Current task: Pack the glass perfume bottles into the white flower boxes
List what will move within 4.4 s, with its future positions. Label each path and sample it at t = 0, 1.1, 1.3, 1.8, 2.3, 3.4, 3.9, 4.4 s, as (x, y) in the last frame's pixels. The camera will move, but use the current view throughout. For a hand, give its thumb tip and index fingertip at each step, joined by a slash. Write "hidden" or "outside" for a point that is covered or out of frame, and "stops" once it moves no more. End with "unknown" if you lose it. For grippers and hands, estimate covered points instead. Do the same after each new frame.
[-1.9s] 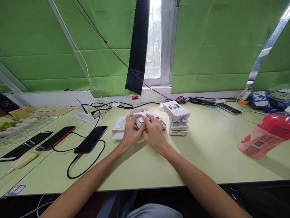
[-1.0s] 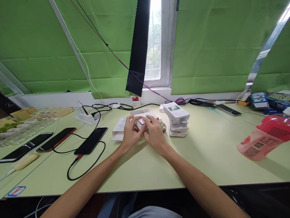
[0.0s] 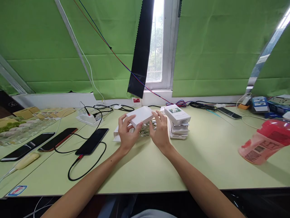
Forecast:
plain white inner box: (140, 116) (143, 118) (143, 118) (144, 117) (152, 111) (151, 114) (151, 113) (154, 112)
white flower box with printed text: (116, 131) (116, 131) (116, 131) (116, 131) (116, 131) (116, 131) (122, 128) (119, 118)
left hand: (141, 123)/(136, 117) (143, 126)/(138, 119) (143, 126)/(138, 119) (145, 126)/(140, 118) (137, 121)/(135, 116) (122, 136)/(132, 131) (129, 131)/(133, 134) (118, 109)/(122, 110)
right hand: (152, 122)/(151, 112) (147, 118)/(148, 120) (146, 119)/(147, 122) (148, 119)/(149, 121) (152, 116)/(157, 116) (151, 121)/(156, 118) (151, 121)/(156, 117) (153, 119)/(158, 115)

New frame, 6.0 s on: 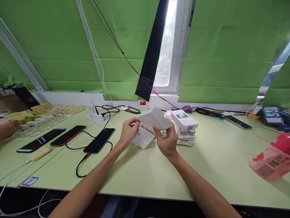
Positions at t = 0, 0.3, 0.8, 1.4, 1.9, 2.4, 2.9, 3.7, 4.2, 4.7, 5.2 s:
plain white inner box: (155, 120) (155, 118) (155, 119) (153, 119) (153, 116) (150, 117) (147, 119) hidden hidden hidden hidden
white flower box with printed text: (143, 137) (143, 136) (143, 136) (144, 135) (150, 134) (151, 134) (148, 133) stops
left hand: (141, 123)/(141, 125) (141, 123)/(141, 124) (140, 123)/(141, 124) (140, 123)/(140, 124) (143, 125)/(141, 125) (142, 125)/(143, 127) (137, 121)/(139, 121) (145, 126)/(141, 120) (147, 128)/(144, 122) stops
right hand: (155, 128)/(161, 119) (157, 124)/(161, 120) (160, 122)/(160, 119) (158, 124)/(157, 119) (158, 124)/(158, 115) (156, 124)/(155, 117) (154, 127)/(152, 119) (153, 127)/(152, 120) (155, 127)/(154, 118) (154, 128)/(153, 120) (154, 128)/(154, 122)

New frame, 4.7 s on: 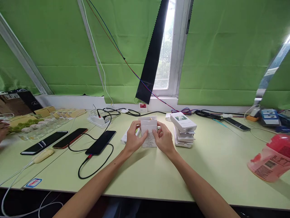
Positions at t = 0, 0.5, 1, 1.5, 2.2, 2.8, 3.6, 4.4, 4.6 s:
left hand: (147, 130)/(144, 125) (147, 130)/(145, 126) (147, 130)/(145, 126) (147, 130)/(145, 129) (146, 131)/(147, 131) stops
right hand: (154, 130)/(153, 123) (154, 130)/(154, 124) (155, 130)/(154, 127) (155, 130)/(154, 126) (154, 130)/(152, 130) stops

